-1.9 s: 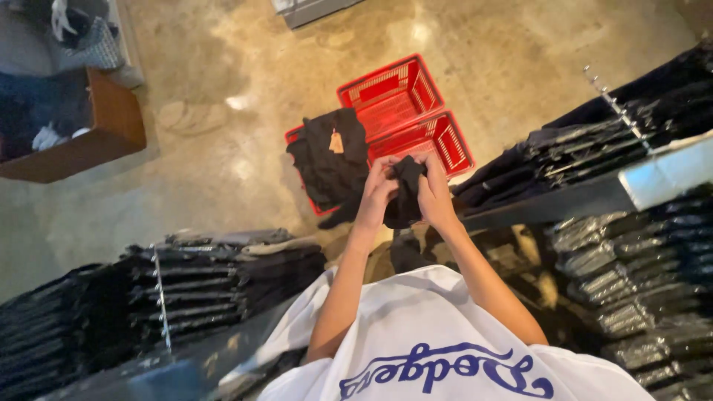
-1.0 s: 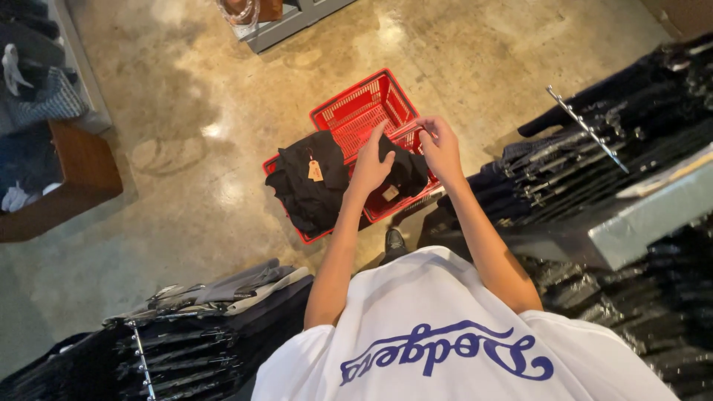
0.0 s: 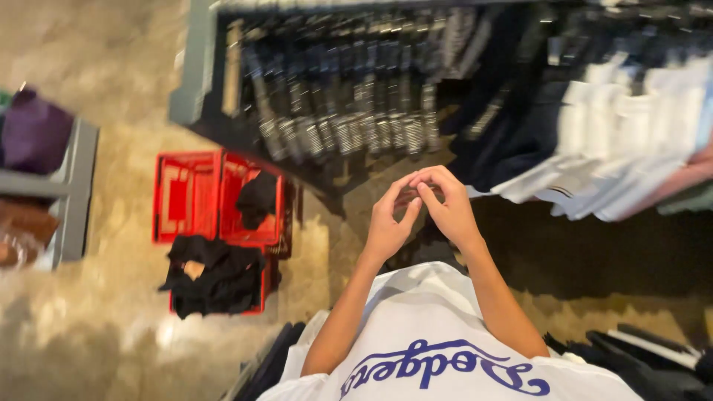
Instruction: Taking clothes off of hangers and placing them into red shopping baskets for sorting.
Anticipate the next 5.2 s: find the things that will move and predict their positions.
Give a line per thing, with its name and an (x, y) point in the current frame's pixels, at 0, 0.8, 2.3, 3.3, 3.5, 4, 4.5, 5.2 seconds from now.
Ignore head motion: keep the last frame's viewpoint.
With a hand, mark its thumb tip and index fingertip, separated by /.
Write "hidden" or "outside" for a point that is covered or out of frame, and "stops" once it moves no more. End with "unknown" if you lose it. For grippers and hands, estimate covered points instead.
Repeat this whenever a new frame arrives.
navy polo shirt: (507, 139) (507, 139) (507, 139) (507, 139) (507, 139) (507, 139) (509, 102) (490, 108)
black hanger: hidden (527, 75) (547, 50) (482, 57) (435, 68) (431, 78) stops
left hand: (418, 200)/(414, 173) (534, 151)/(541, 126) (494, 116)/(479, 92) (468, 138)/(498, 128) (464, 130)/(470, 116) (466, 118)/(469, 111) (472, 111)/(467, 104) (451, 95)/(443, 87)
right hand: (421, 186)/(416, 184) (533, 144)/(533, 137) (564, 58)/(543, 87) (477, 82)/(461, 78) (432, 79)/(423, 70) (472, 102)/(496, 74) (493, 108)/(499, 102) (528, 92)/(542, 79)

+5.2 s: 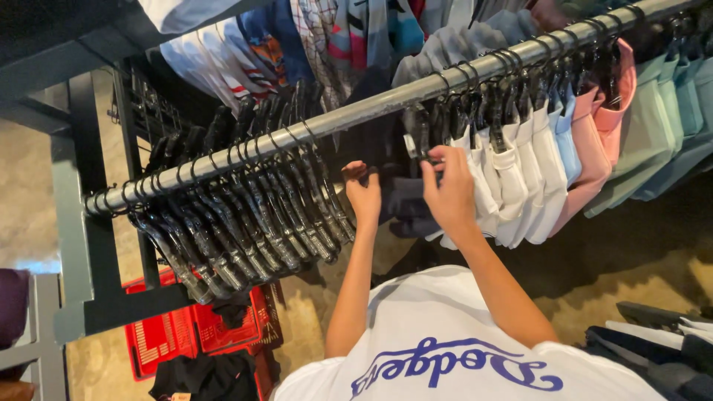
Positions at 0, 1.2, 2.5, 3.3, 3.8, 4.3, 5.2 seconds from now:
navy polo shirt: (399, 184) (417, 207) (295, 304) (185, 278) (224, 290) stops
black hanger: (414, 134) (433, 166) hidden hidden hidden hidden (347, 167)
left hand: (371, 169)/(363, 165) (435, 295)/(448, 270) outside/(205, 384) (114, 327)/(91, 326) (199, 339)/(173, 334) (238, 340)/(221, 315) (435, 251)/(430, 220)
right hand: (420, 169)/(428, 156) (448, 245)/(445, 235) (262, 357)/(249, 351) (118, 316)/(109, 303) (191, 328)/(186, 321) (236, 329)/(234, 316) (429, 228)/(428, 219)

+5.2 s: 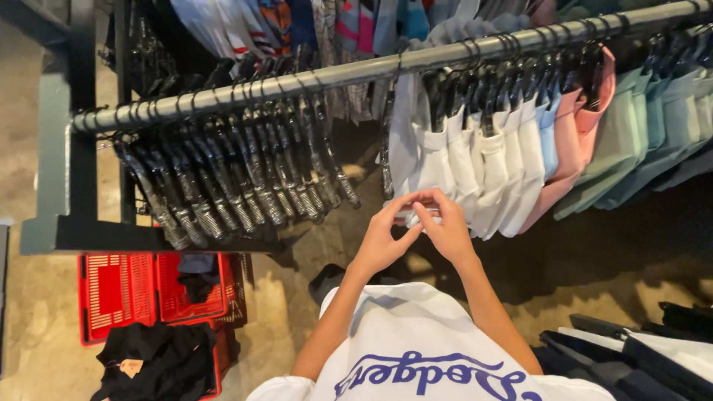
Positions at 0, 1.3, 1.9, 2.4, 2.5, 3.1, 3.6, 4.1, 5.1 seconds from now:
white polo shirt: (421, 156) (421, 156) (427, 167) (402, 159) (402, 158) (408, 147) (405, 148) (432, 161) (422, 170)
left hand: (422, 226)/(420, 195) (389, 156)/(370, 124) (412, 154)/(410, 147) (400, 142)/(387, 138) (398, 139)/(386, 137) (406, 130)/(402, 130) (384, 142)/(381, 135) (439, 153)/(436, 126) (435, 240)/(442, 218)
right hand: (417, 206)/(417, 198) (391, 133)/(394, 118) (420, 156)/(422, 146) (415, 126)/(417, 125) (409, 130)/(413, 127) (423, 124)/(420, 128) (432, 117)/(433, 110) (438, 168)/(442, 169) (441, 207)/(441, 206)

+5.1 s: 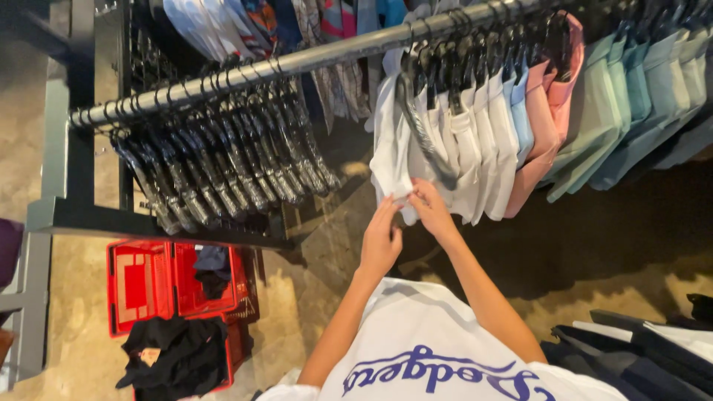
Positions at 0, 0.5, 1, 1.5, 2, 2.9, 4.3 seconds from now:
white polo shirt: (393, 162) (401, 209) (353, 245) (268, 263) (182, 266) (218, 278) (218, 278)
left hand: (393, 228)/(398, 205) (389, 214)/(380, 183) (335, 247)/(325, 237) (226, 312)/(189, 311) (112, 304)/(105, 297) (125, 327)/(108, 325) (370, 258)/(376, 224)
right hand: (411, 197)/(412, 196) (396, 205)/(386, 208) (342, 255)/(333, 244) (221, 279)/(213, 281) (80, 287)/(72, 289) (161, 275)/(156, 277) (373, 238)/(374, 232)

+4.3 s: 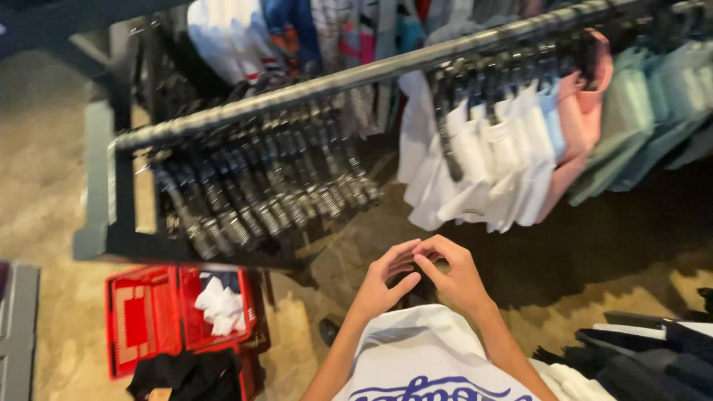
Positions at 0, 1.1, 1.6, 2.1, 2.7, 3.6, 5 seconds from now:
white polo shirt: (429, 167) (429, 167) (429, 167) (449, 165) (418, 163) (434, 180) (428, 229)
black hanger: (443, 123) (398, 123) (338, 145) (344, 154) stops
left hand: (418, 279)/(416, 244) (402, 127)/(391, 121) (385, 159)/(357, 135) (419, 153)/(416, 150) (399, 154)/(400, 151) (454, 175)/(435, 156) (413, 202)/(398, 194)
right hand: (418, 258)/(418, 252) (395, 126)/(409, 99) (354, 144)/(344, 117) (424, 182)/(426, 163) (411, 141)/(412, 138) (455, 190)/(461, 191) (443, 228)/(433, 224)

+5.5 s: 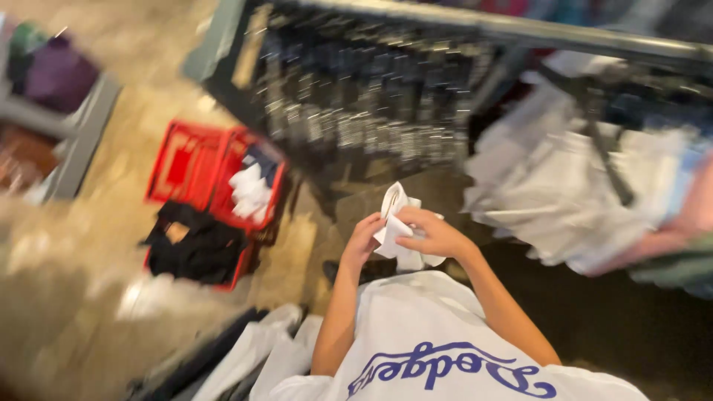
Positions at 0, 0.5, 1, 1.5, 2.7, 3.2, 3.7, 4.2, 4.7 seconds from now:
white polo shirt: (401, 228) (300, 195) (209, 179) (209, 207) (260, 184) stops
black hanger: (590, 106) (590, 106) (590, 106) (590, 106) (590, 106) (590, 106) (579, 82) (465, 78) (452, 105)
left hand: (383, 222)/(389, 220) (281, 191)/(282, 183) (180, 165)/(150, 147) (168, 206)/(133, 202) (403, 219)/(412, 192) (549, 212)/(560, 184) (580, 127)/(565, 89) (513, 111)/(488, 72) (534, 126)/(524, 114)
right hand: (400, 243)/(393, 228) (279, 187)/(276, 175) (175, 159)/(169, 149) (190, 183)/(182, 164) (409, 207)/(413, 208) (546, 197)/(552, 198) (570, 112)/(603, 79) (468, 95)/(481, 56) (509, 165)/(529, 141)

